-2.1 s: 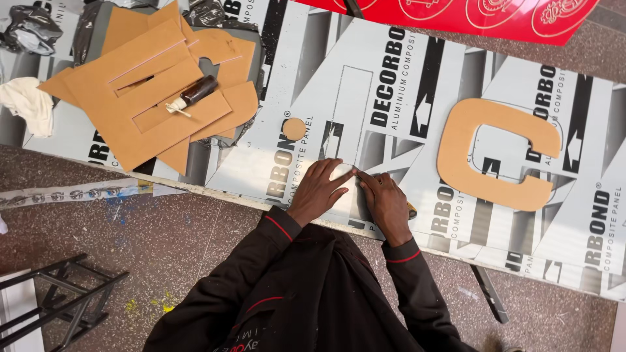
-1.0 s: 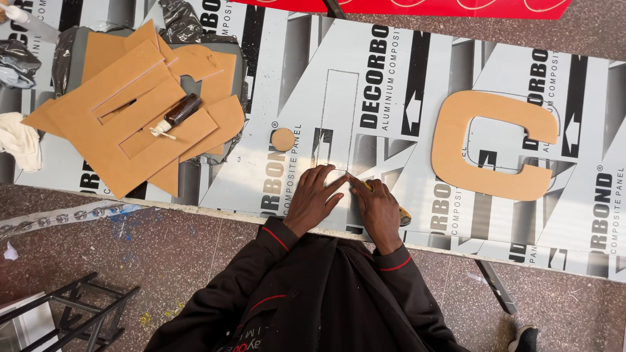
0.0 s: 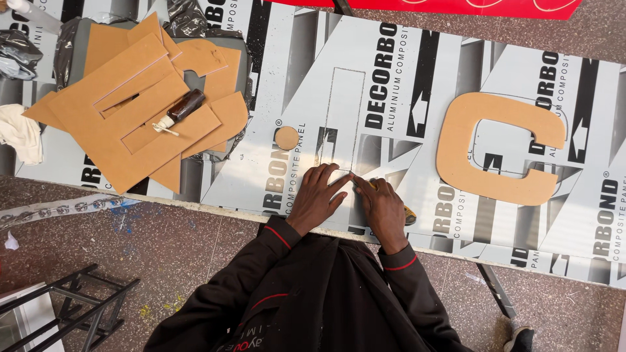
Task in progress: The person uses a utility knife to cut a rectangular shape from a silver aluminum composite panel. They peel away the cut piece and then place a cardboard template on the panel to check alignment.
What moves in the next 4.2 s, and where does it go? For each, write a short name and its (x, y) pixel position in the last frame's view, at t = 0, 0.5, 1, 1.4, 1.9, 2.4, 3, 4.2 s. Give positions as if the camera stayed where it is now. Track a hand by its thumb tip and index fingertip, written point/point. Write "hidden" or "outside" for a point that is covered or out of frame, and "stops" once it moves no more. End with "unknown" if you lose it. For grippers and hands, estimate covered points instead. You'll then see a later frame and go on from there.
yellow utility knife: (407, 214) (408, 212) (403, 156) (408, 177) stops
strip of protective film: (344, 119) (344, 119) (344, 119) (344, 119) (343, 151) (342, 153) (343, 145) (342, 128)
left hand: (345, 191)/(351, 175) (345, 191)/(352, 174) (350, 170)/(346, 166) (349, 166)/(347, 169) (347, 157)/(343, 151) (345, 171)/(348, 147) (341, 144)/(339, 143) (338, 136)/(325, 132)
right hand: (359, 190)/(354, 178) (358, 188)/(353, 175) (394, 156)/(412, 139) (362, 166)/(359, 156) (342, 166)/(351, 168) (344, 155)/(348, 157) (340, 157)/(348, 136) (344, 138)/(352, 119)

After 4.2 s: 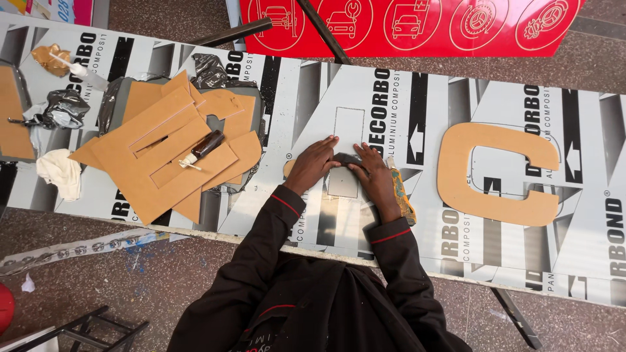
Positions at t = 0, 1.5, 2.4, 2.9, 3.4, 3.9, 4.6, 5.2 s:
strip of protective film: (345, 158) (343, 144) (346, 129) (347, 125) (348, 124) (348, 120) (349, 113) (350, 102)
left hand: (342, 165)/(330, 162) (340, 148)/(331, 144) (339, 120)/(341, 115) (344, 113)/(340, 110) (343, 109)/(343, 106) (340, 102)/(342, 98) (344, 91)/(348, 87) (345, 80)/(347, 77)
right hand: (348, 166)/(353, 149) (346, 143)/(355, 142) (351, 118)/(360, 118) (352, 111)/(359, 111) (352, 106)/(360, 105) (350, 99)/(358, 97) (352, 88)/(363, 86) (356, 78)/(366, 79)

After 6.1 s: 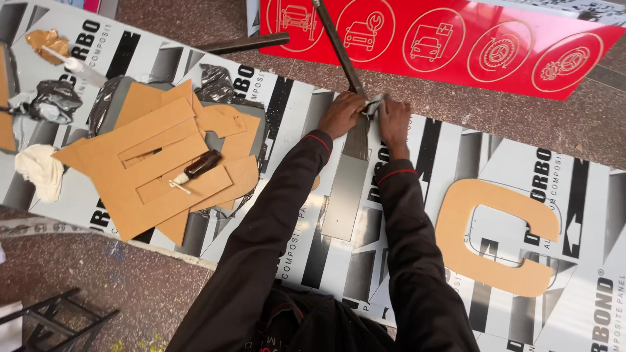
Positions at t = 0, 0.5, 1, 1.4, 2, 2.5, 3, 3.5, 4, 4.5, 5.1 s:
strip of protective film: (365, 117) (367, 111) (377, 112) (376, 114) (358, 138) (328, 213) (320, 249) (317, 252) (315, 242) (311, 231) (291, 239)
left hand: (361, 109)/(357, 112) (359, 95)/(354, 94) (353, 120)/(363, 95) (368, 128)/(367, 103) (360, 126)/(359, 126) (323, 204)/(332, 192) (315, 252)/(319, 236) (310, 248)/(315, 238) (308, 233)/(315, 226) (295, 226)/(301, 220) (271, 203)/(275, 199)
right hand: (379, 100)/(380, 110) (353, 141)/(378, 107) (396, 108)/(388, 107) (384, 125)/(388, 106) (349, 138)/(363, 126) (322, 212)/(332, 202) (318, 241)/(327, 241) (320, 254)/(321, 246) (319, 243)/(322, 239) (313, 232)/(313, 235) (303, 258)/(296, 244)

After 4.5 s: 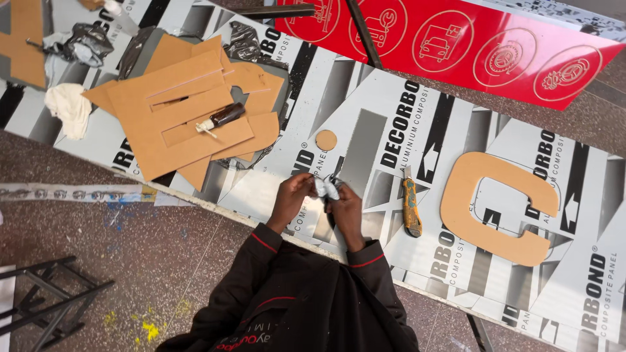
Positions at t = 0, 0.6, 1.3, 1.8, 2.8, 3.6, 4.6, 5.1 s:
yellow utility knife: (410, 203) (410, 203) (410, 203) (410, 203) (407, 201) (377, 199) (384, 183) (383, 184)
strip of protective film: (326, 189) (307, 192) (310, 186) (254, 131) (285, 139) stops
left hand: (311, 182)/(317, 178) (290, 156)/(294, 153) (291, 144)/(293, 142) (210, 101)/(236, 101) (340, 184)/(342, 182) (353, 235)/(345, 238) (339, 207)/(344, 195) (338, 207)/(344, 196)
right hand: (327, 189)/(327, 192) (319, 208)/(314, 194) (327, 203)/(323, 203) (357, 204)/(356, 200) (398, 208)/(413, 191) (371, 199)/(373, 183) (370, 198)/(351, 188) (369, 198)/(351, 187)

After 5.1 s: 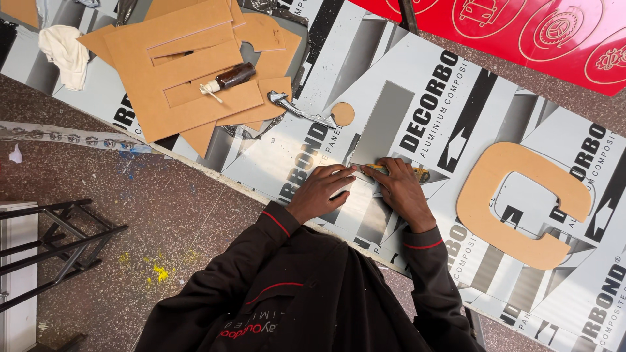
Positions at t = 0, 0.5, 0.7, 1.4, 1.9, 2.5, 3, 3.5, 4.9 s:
yellow utility knife: (399, 171) (400, 170) (400, 170) (389, 180) (400, 165) (385, 177) (389, 178) (389, 180) (386, 184)
left hand: (347, 192)/(355, 180) (348, 192)/(355, 181) (347, 189)/(355, 179) (344, 184)/(356, 174) (343, 166)/(342, 160) (344, 160)/(341, 161) (344, 162)/(341, 162) (351, 173)/(358, 173) (351, 175)/(358, 172)
right hand: (382, 184)/(364, 171) (384, 185)/(363, 170) (383, 184)/(364, 170) (374, 191)/(360, 171) (396, 168)/(403, 157) (377, 178)/(379, 166) (374, 184)/(366, 175) (373, 185)/(364, 173) (368, 187)/(362, 176)

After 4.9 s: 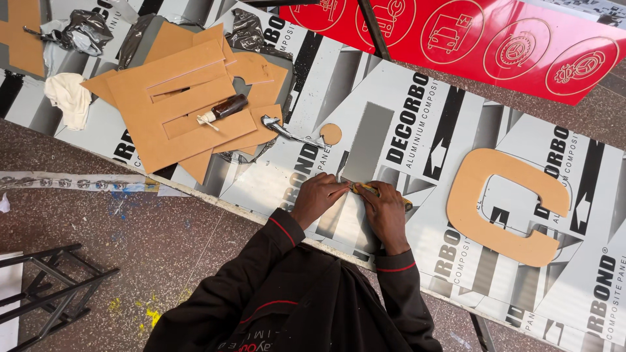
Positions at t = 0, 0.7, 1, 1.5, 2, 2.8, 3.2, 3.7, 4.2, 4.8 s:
left hand: (346, 188)/(352, 185) (347, 185)/(351, 183) (347, 185)/(351, 184) (347, 183)/(350, 181) (341, 177)/(338, 174) (339, 177)/(335, 176) (345, 178)/(341, 178) (337, 176)/(335, 176) (345, 177)/(340, 178) (333, 172)/(333, 172)
right hand: (363, 199)/(356, 188) (366, 198)/(356, 186) (365, 198)/(356, 185) (362, 198)/(354, 184) (372, 189)/(375, 178) (372, 188)/(374, 178) (373, 187)/(374, 178) (374, 188)/(374, 179) (368, 193)/(367, 182) (375, 187)/(376, 179)

